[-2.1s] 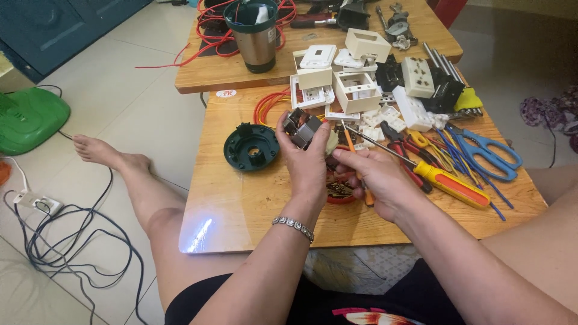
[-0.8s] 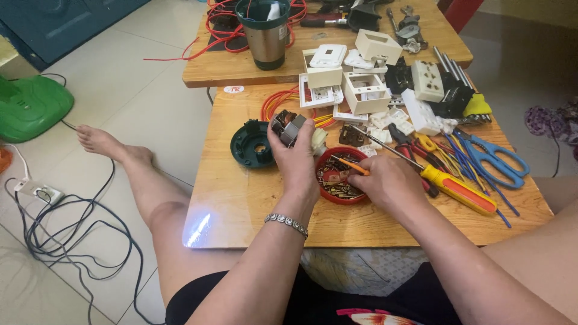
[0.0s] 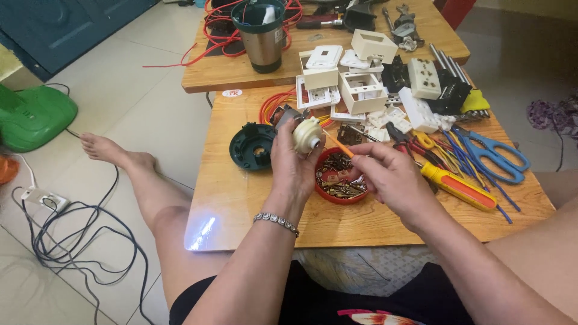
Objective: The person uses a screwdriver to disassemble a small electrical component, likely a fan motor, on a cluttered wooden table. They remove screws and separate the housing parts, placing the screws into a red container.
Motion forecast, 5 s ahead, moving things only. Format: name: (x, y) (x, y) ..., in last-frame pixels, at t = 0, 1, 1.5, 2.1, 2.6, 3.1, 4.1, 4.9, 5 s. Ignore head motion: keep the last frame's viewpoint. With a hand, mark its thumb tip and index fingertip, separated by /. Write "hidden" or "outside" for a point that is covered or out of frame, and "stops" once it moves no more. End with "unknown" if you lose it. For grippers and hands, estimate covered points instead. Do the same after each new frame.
small orange screwdriver: (350, 154) (358, 167) (348, 156) (349, 166) (351, 167) (347, 157) (353, 159) (354, 164) (353, 164)
left hand: (291, 115)/(289, 122) (308, 117)/(277, 131) (313, 118)/(279, 127) (308, 118)/(276, 128) (308, 117)/(276, 124) (309, 119)/(277, 124) (312, 118)/(279, 119) (317, 119)/(285, 116) (318, 119)/(285, 115)
right hand: (356, 160)/(348, 154) (357, 156)/(347, 158) (347, 159)/(341, 156) (348, 161)/(338, 151) (348, 164)/(338, 159) (349, 162)/(339, 165) (351, 170)/(352, 158) (348, 172)/(347, 162) (347, 172)/(346, 166)

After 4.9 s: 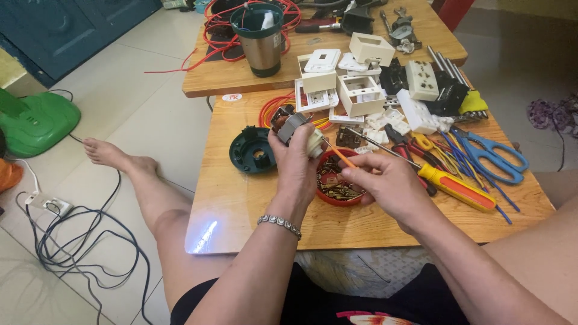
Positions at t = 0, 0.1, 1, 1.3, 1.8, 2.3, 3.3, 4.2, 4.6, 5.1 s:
small orange screwdriver: (351, 166) (351, 166) (365, 186) (369, 187) (349, 163) (338, 167) (356, 157) (363, 155) (364, 162) (369, 142)
small metal electric motor: (289, 125) (290, 125) (305, 128) (303, 129) (284, 133) (282, 133) (283, 131) (281, 131) (288, 131) (291, 124)
cream plastic ring-shaped housing: (315, 143) (316, 143) (329, 150) (328, 150) (311, 149) (310, 149) (310, 147) (310, 148) (317, 148) (318, 141)
left hand: (314, 122)/(282, 119) (315, 122)/(283, 118) (330, 130)/(296, 118) (329, 130)/(294, 121) (310, 129)/(276, 125) (309, 129)/(275, 127) (311, 127)/(275, 125) (307, 126)/(273, 124) (315, 127)/(280, 124) (312, 115)/(287, 123)
right hand: (345, 175)/(344, 164) (344, 174)/(344, 168) (340, 173)/(346, 170) (344, 175)/(345, 176) (349, 170)/(346, 168) (339, 175)/(338, 171) (347, 170)/(348, 171) (351, 168)/(354, 173) (357, 174)/(355, 180) (368, 140)/(361, 128)

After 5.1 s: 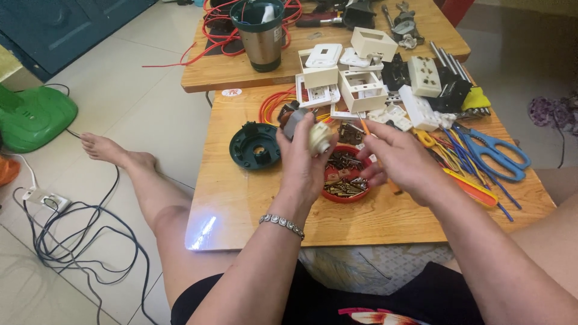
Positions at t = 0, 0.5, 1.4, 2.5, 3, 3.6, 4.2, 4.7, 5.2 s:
small orange screwdriver: (370, 140) (376, 160) (384, 163) (386, 163) (386, 163) (390, 159) stops
small metal electric motor: (292, 121) (330, 120) (283, 131) (306, 130) (298, 132) stops
cream plastic ring-shaped housing: (319, 138) (332, 142) (356, 151) (354, 151) (354, 148) (356, 151) (360, 151) (366, 142) (359, 144)
cream plastic gear disc: hidden hidden (356, 146) (354, 147) (354, 146) (351, 151) (353, 151) (355, 136) (334, 131)
left hand: (313, 112)/(288, 120) (339, 118)/(326, 117) (296, 119)/(269, 129) (313, 147)/(298, 118) (360, 161)/(352, 124) (364, 176)/(354, 139) (360, 164)/(357, 135) (355, 148)/(352, 122) (345, 136)/(338, 117)
right hand: (369, 137)/(362, 125) (350, 136)/(352, 138) (360, 153)/(360, 131) (354, 157)/(358, 140) (358, 154)/(362, 144) (360, 144)/(361, 133) (362, 140)/(362, 131) (373, 126)/(367, 128) (373, 128)/(365, 135)

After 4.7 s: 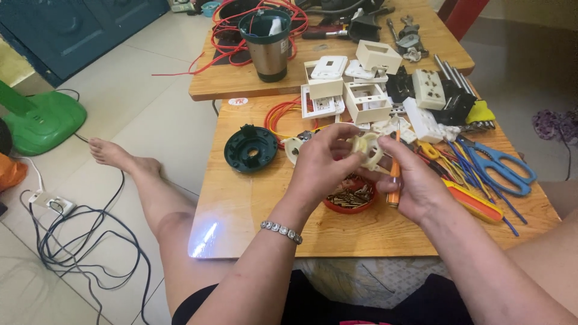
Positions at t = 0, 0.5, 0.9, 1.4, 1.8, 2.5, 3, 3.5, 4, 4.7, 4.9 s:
small orange screwdriver: (396, 164) (393, 166) (389, 128) (376, 133) (390, 129) (377, 177) (367, 180) (379, 175) (400, 178) (393, 184) (392, 180)
cream plastic ring-shaped housing: (371, 152) (364, 153) (362, 143) (341, 138) (338, 142) stops
cream plastic gear disc: (360, 145) (340, 140) (311, 162) (314, 162) (314, 163) (321, 166) (323, 165) (322, 162) (317, 166) (318, 155) (314, 163)
left hand: (361, 157)/(358, 132) (351, 145)/(344, 126) (317, 146)/(317, 146) (320, 145)/(312, 130) (321, 149)/(320, 140) (315, 140)/(333, 151) (324, 144)/(329, 144) (329, 157)/(324, 144) (323, 167)/(321, 153) (326, 155)/(323, 139) (320, 162)/(316, 148)
right hand: (379, 136)/(373, 137) (379, 138)/(370, 144) (375, 133)/(376, 137) (354, 138)/(357, 135) (373, 143)/(380, 129) (379, 188)/(375, 180) (373, 188)/(363, 180) (382, 188)/(378, 179) (386, 183)/(386, 172) (385, 196)/(379, 183) (382, 189)/(378, 174)

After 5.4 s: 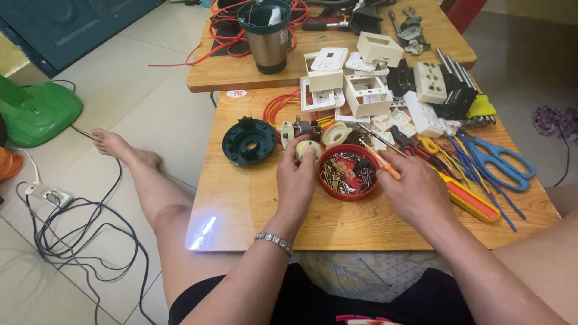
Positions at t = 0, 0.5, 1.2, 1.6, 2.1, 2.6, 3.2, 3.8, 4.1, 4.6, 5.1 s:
small orange screwdriver: (389, 168) (377, 177) (386, 178) (377, 179) (367, 164) (358, 165) (370, 177) (371, 168) (367, 169) (371, 174) (366, 173)
cream plastic gear disc: (308, 151) (309, 155) (310, 156) (310, 156) (314, 149) (330, 144) (335, 144) (340, 147) (339, 148) (338, 147) (334, 149)
left hand: (311, 150)/(309, 135) (312, 156)/(308, 140) (313, 156)/(309, 140) (313, 156)/(310, 140) (319, 149)/(314, 132) (339, 151)/(332, 131) (345, 153)/(339, 130) (349, 152)/(345, 134) (348, 153)/(345, 136) (347, 151)/(344, 135) (343, 152)/(339, 138)
right hand: (385, 174)/(383, 158) (372, 181)/(366, 170) (385, 184)/(379, 176) (375, 185)/(370, 177) (373, 172)/(365, 166) (358, 173)/(353, 164) (365, 163)/(351, 167) (368, 173)/(364, 165) (371, 176)/(365, 169) (362, 183)/(365, 166) (357, 174)/(357, 169)

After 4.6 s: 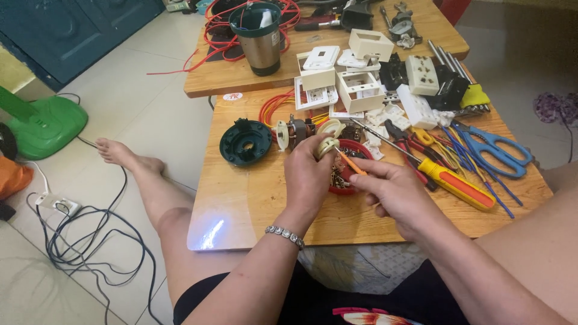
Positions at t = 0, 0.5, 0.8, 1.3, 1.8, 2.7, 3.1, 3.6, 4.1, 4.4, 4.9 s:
cream plastic gear disc: (327, 148) (322, 150) (322, 148) (322, 150) (324, 148) (322, 150) (315, 148) (303, 144) stops
left hand: (336, 151)/(332, 136) (331, 152)/(328, 139) (329, 152)/(327, 136) (327, 152)/(326, 138) (323, 155)/(328, 138) (324, 154)/(324, 140) (319, 149)/(317, 136) (314, 146)/(304, 132) (312, 148)/(303, 134) stops
right hand: (351, 182)/(355, 165) (346, 174)/(347, 169) (347, 177)/(347, 170) (347, 178)/(347, 165) (360, 175)/(352, 175) (356, 187)/(356, 170) (359, 188)/(359, 174) (359, 181)/(355, 171) (359, 181)/(353, 170) (364, 178)/(359, 170) (358, 179)/(352, 171)

